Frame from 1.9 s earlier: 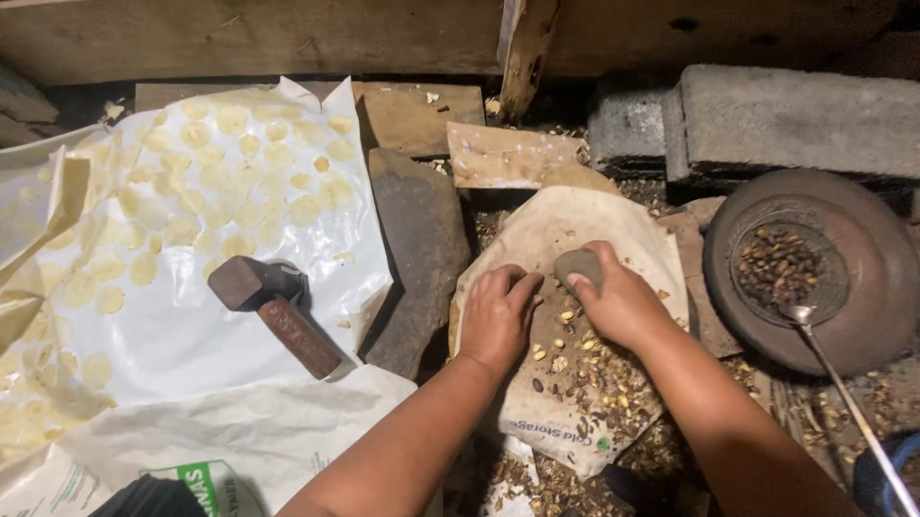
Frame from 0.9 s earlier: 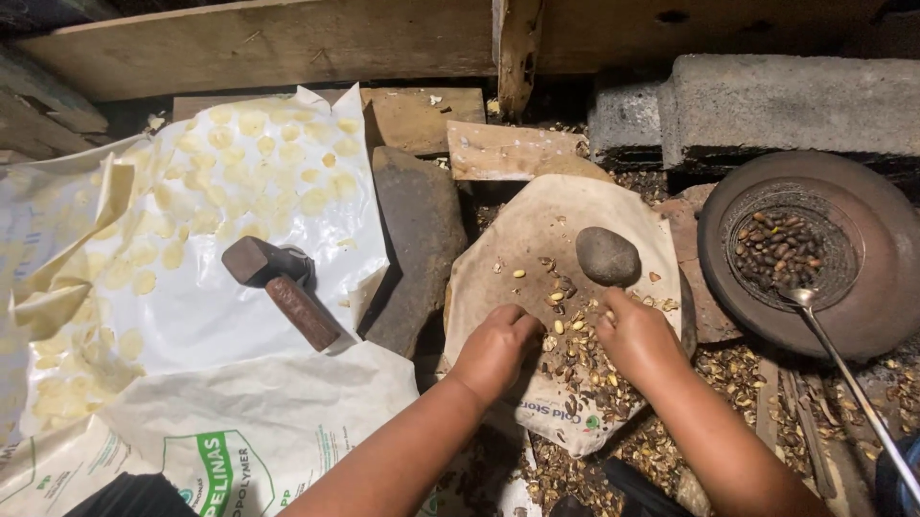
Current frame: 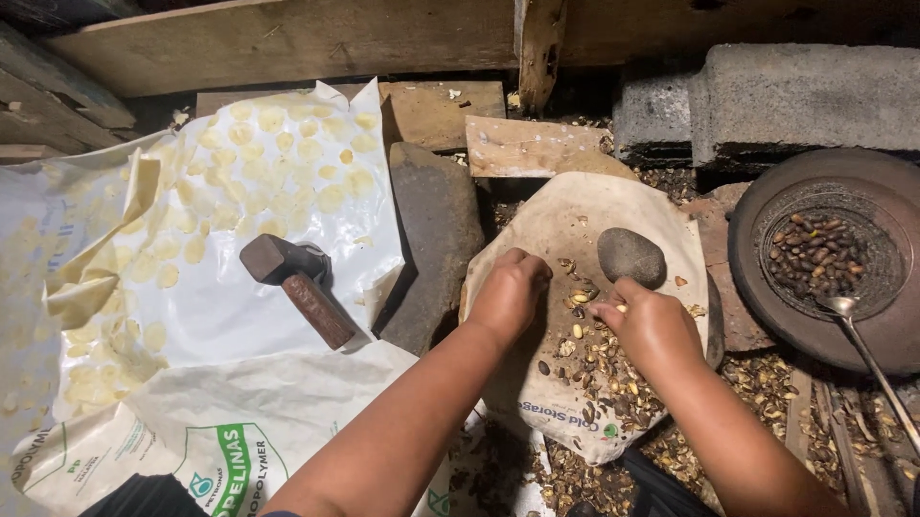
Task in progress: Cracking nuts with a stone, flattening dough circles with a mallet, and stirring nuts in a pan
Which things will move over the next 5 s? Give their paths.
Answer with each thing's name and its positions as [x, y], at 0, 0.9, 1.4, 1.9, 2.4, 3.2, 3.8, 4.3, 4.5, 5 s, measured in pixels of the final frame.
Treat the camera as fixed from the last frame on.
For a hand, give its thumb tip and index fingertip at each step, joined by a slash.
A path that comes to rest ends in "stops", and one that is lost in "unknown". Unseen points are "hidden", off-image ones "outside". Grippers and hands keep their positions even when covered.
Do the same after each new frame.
metal mallet with wooden handle: [295, 280] [295, 280] [295, 280] [295, 280] [381, 244] [376, 161] [350, 190] [336, 190] [309, 146] [340, 177]
handful of pale shelled nut kernels: [611, 307] [574, 327] hidden hidden hidden hidden hidden hidden hidden hidden
left hand: [541, 282]/[545, 277] [569, 303]/[590, 300] [245, 123]/[276, 98] [194, 243]/[213, 235] [340, 217]/[348, 211] [320, 224]/[320, 220] [314, 223]/[314, 221] [310, 231]/[312, 226] [327, 222]/[325, 218] [289, 249]/[289, 239]
right hand: [607, 305]/[611, 308] [593, 336]/[594, 297] [383, 245]/[383, 234] [354, 224]/[372, 220] [385, 268]/[409, 268] [373, 193]/[408, 197] [355, 218]/[394, 203] [339, 220]/[378, 214] [315, 188]/[341, 173] [339, 214]/[383, 194]

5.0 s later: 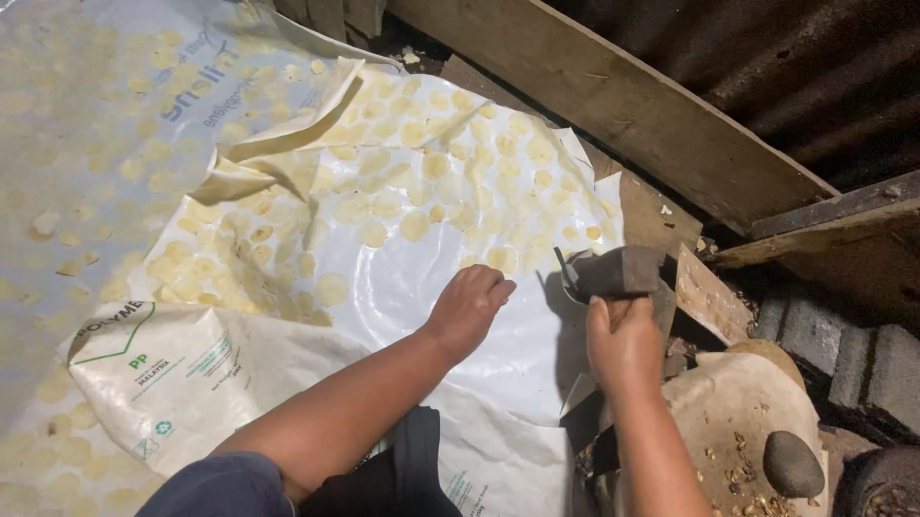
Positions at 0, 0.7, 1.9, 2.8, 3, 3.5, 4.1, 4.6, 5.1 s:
metal mallet with wooden handle: [617, 280] [564, 298] [532, 308] [543, 294] [550, 277] [484, 248] [490, 225] [492, 220] [512, 356]
left hand: [505, 300]/[509, 291] [489, 295]/[491, 280] [464, 303]/[467, 278] [444, 288]/[459, 268] [449, 263]/[457, 231] [408, 278]/[411, 261] [411, 281]/[408, 247] [412, 281]/[409, 242] [398, 255]/[400, 220]
right hand: [589, 307]/[621, 306] [547, 325]/[571, 331] [521, 329]/[548, 331] [530, 324]/[558, 318] [534, 304]/[560, 309] [475, 278]/[502, 274] [470, 251]/[501, 249] [476, 253]/[505, 248] [503, 387]/[531, 367]

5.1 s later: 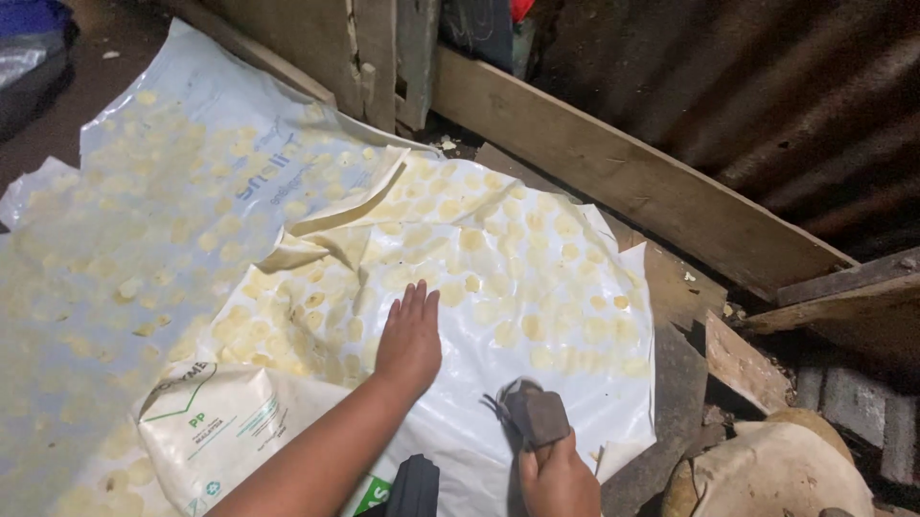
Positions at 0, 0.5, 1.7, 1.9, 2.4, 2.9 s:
metal mallet with wooden handle: [538, 421] [528, 408] [540, 400] [540, 400] [540, 400] [550, 392]
white plastic sheet with yellow dough circles: [453, 299] [453, 299] [472, 291] [476, 283] [486, 285] [497, 300]
left hand: [428, 320]/[431, 288] [441, 282]/[419, 244] [297, 242]/[278, 230] [305, 227]/[291, 212] [284, 189]/[265, 191] [472, 311]/[454, 259]
right hand: [529, 453]/[557, 432] [538, 446]/[552, 424] [677, 298]/[689, 318] [679, 273]/[677, 298] [721, 308]/[719, 307] [542, 429]/[567, 417]

